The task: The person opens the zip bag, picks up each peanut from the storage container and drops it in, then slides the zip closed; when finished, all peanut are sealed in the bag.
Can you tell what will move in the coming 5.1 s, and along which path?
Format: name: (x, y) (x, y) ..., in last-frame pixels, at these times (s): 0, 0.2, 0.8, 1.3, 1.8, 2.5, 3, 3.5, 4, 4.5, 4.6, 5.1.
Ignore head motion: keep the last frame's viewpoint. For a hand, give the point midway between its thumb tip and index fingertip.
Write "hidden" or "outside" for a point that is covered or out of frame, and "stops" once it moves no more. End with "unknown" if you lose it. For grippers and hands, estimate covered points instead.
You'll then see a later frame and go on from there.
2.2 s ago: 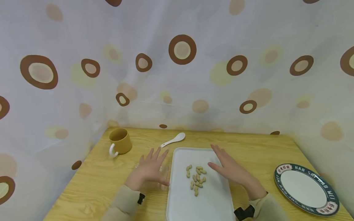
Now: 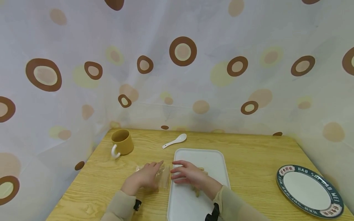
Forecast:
clear plastic zip bag: (156, 176) (157, 175) (163, 173) (166, 170) (167, 173) stops
left hand: (166, 172) (166, 171) (170, 169) (172, 163) (174, 165) (176, 167) (176, 166) (175, 167) (173, 167) (170, 166) (170, 165) (169, 162)
right hand: (178, 164) (178, 165) (176, 167) (178, 167) (177, 167) (175, 168) (177, 165) (177, 166) (178, 168) (180, 168) (180, 168) (185, 164)

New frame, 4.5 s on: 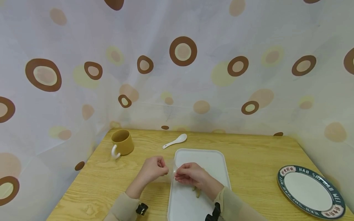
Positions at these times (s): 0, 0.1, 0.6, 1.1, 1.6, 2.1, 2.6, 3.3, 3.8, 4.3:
clear plastic zip bag: (169, 174) (169, 175) (168, 175) (167, 178) stops
left hand: (170, 167) (170, 166) (169, 163) (170, 164) (171, 164) (175, 167) (174, 163) (177, 168) (177, 169) (178, 164)

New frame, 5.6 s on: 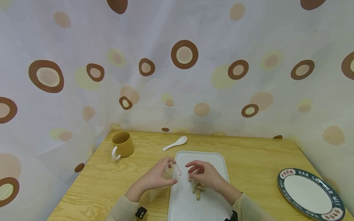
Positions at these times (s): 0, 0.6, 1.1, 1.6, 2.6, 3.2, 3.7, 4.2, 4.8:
peanut in shell: hidden (205, 175) (205, 176) (206, 176) (204, 169) (194, 160) (182, 161) (177, 166) hidden
right hand: (191, 168) (206, 172) (210, 174) (209, 175) (208, 168) (198, 159) (188, 160) (183, 164) (190, 163)

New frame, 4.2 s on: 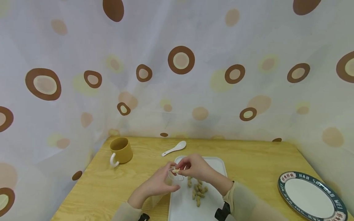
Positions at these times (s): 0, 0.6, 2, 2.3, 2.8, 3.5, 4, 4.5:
peanut in shell: (201, 177) (201, 177) (201, 177) (201, 177) (201, 177) (201, 178) (201, 172) (197, 169)
right hand: (181, 169) (189, 168) (206, 180) (206, 175) (205, 176) (205, 176) (206, 171) (201, 168)

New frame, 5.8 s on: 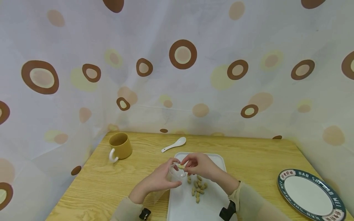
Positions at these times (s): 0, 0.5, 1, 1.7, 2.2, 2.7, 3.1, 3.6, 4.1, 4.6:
peanut in shell: (199, 178) (199, 178) (199, 178) (199, 178) (200, 178) (200, 178) (200, 174) (192, 167) (185, 166) (181, 169)
right hand: (187, 165) (192, 164) (200, 167) (202, 173) (203, 176) (204, 177) (204, 173) (196, 165) (190, 165) (186, 168)

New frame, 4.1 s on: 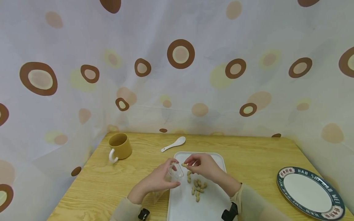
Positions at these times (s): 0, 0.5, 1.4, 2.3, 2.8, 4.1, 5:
peanut in shell: (204, 186) (204, 186) (204, 186) (204, 186) (204, 185) (202, 176) (186, 167)
right hand: (189, 164) (186, 167) (195, 166) (206, 177) (207, 180) (206, 173) (192, 165)

